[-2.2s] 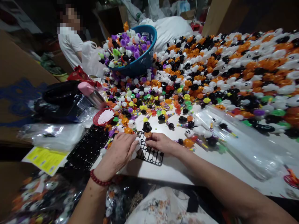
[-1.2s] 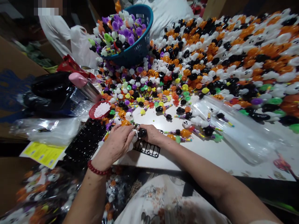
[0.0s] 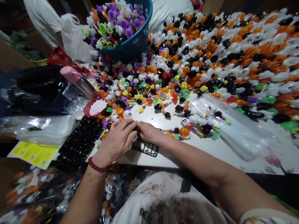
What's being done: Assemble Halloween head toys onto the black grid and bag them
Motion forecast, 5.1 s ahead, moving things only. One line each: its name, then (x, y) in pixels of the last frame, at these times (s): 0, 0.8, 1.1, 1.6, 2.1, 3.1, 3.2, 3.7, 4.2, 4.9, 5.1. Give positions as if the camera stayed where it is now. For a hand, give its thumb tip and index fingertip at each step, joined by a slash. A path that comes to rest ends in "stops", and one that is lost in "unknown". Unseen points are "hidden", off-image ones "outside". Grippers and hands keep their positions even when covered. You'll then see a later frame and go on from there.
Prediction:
orange pumpkin toy with green collar: (170, 135) (170, 135) (170, 135) (170, 135) (158, 129) (138, 124) (139, 123) (157, 119) stops
orange pumpkin toy with black collar: (184, 131) (184, 131) (184, 131) (184, 131) (184, 131) (184, 131) (184, 131) (185, 131) (173, 121) (168, 115) (170, 114)
left hand: (135, 132)/(139, 123) (134, 133)/(137, 123) (134, 133)/(139, 124) (133, 131)/(136, 118) (134, 129)/(134, 121) (133, 127)/(135, 119) (133, 127)/(135, 119) (134, 127)/(136, 120) (135, 128)/(136, 120) (147, 131)/(148, 124) (156, 130)/(159, 124)
right hand: (138, 131)/(135, 130) (137, 131)/(135, 131) (137, 132)/(134, 131) (185, 138)/(183, 138) (161, 124)/(155, 123) (135, 114)/(133, 112) (138, 115)/(135, 113) (185, 134)/(181, 127) (171, 136)/(171, 136) (167, 126)/(170, 131) (169, 127)/(173, 131)

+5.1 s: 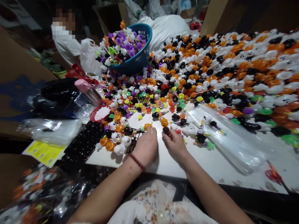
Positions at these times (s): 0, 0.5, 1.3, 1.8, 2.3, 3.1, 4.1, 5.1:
orange pumpkin toy with green collar: (148, 127) (148, 133) (148, 142) (115, 130) hidden hidden hidden hidden
orange pumpkin toy with black collar: (164, 123) (163, 124) (173, 122) (142, 115) (128, 120) hidden (133, 124) (134, 119)
left hand: (150, 137)/(154, 131) (149, 126)/(149, 122) (145, 135)/(151, 136) (119, 137)/(119, 128) (128, 135)/(130, 125) (130, 134)/(132, 124) (133, 131)/(136, 122) (132, 129)/(134, 118)
right hand: (164, 135)/(168, 139) (163, 136)/(167, 140) (160, 133)/(158, 128) (142, 121)/(143, 122) (135, 128)/(132, 128) (137, 126)/(138, 128) (139, 133)/(135, 131) (137, 131)/(135, 128)

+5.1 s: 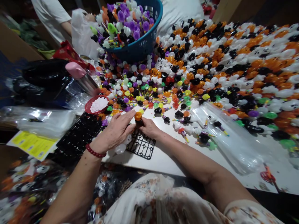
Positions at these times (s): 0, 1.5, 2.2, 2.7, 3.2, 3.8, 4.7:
black plastic grid: (141, 144) (141, 144) (141, 144) (141, 144) (141, 144) (138, 141) (143, 135)
orange pumpkin toy with black collar: (138, 116) hidden (133, 123) stops
white head toy with red collar: (177, 126) (177, 126) (177, 126) (177, 126) (177, 126) (155, 131) (134, 136)
left hand: (134, 126)/(137, 113) (136, 125)/(140, 118) (124, 124)/(131, 110) (137, 174)/(142, 160) (147, 156)/(148, 143) (142, 151)/(139, 141) (138, 150)/(140, 143)
right hand: (138, 127)/(135, 123) (141, 128)/(136, 126) (141, 130)/(137, 124) (186, 139)/(185, 136) (180, 135)/(178, 136) (149, 144)/(150, 140) (136, 140)/(137, 139)

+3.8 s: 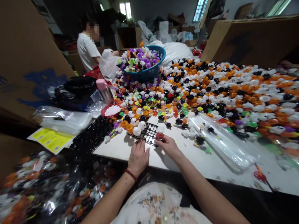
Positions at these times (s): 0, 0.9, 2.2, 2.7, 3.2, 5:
black plastic grid: (148, 134) (152, 131) (153, 134) (156, 132) stops
white head toy with red collar: (161, 129) (143, 134) (144, 131) stops
white head toy with white collar: (185, 133) (185, 133) (164, 133) (148, 133) hidden hidden
left hand: (148, 149)/(146, 141) (145, 148)/(147, 142) (146, 148)/(146, 141) (144, 136)/(147, 123) (149, 133)/(154, 121) (148, 134)/(153, 125)
right hand: (155, 140)/(155, 139) (144, 139)/(144, 139) (174, 136)/(173, 137) (152, 129)/(149, 128) (150, 125)/(146, 121) unknown

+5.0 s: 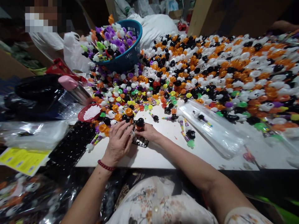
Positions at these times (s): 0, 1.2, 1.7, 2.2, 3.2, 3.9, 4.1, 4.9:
black toy head: (168, 111) (168, 111) (168, 111) (168, 111) (150, 128) (159, 145) (157, 145) (155, 141)
toy stick with green collar: (191, 144) (191, 144) (191, 144) (191, 144) (191, 144) (191, 144) (192, 143) (171, 139)
left hand: (132, 136)/(135, 126) (132, 135)/(135, 122) (133, 134)/(138, 126) (133, 132)/(136, 125) (152, 132)/(149, 124) (167, 146)/(165, 141) (165, 146)/(163, 143) (164, 145)/(160, 139)

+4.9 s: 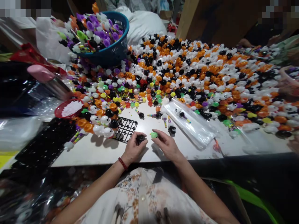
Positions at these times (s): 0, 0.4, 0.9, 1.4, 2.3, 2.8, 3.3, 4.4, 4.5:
black toy head: (140, 138) (141, 141) (143, 147) hidden hidden (116, 119) hidden hidden hidden
toy stick with green collar: (154, 135) (150, 139) (148, 148) (138, 137) (122, 118) (119, 119) (117, 121) hidden hidden
black head toy with white collar: (172, 130) (172, 130) (172, 130) (172, 130) (172, 130) (172, 130) (172, 130) (125, 113) (123, 115)
left hand: (147, 141)/(144, 136) (145, 143)/(145, 140) (143, 137)/(145, 145) (145, 142)/(142, 151) (102, 128)/(103, 119) (111, 124)/(115, 113) (114, 124)/(119, 115) (113, 125)/(118, 120) (113, 125)/(118, 120)
right hand: (153, 139)/(153, 131) (153, 141)/(148, 134) (150, 148)/(150, 149) (144, 154)/(145, 155) (124, 114)/(123, 110) (114, 116)/(112, 115) (127, 120)/(121, 119) (121, 122)/(122, 120) (120, 123)/(120, 121)

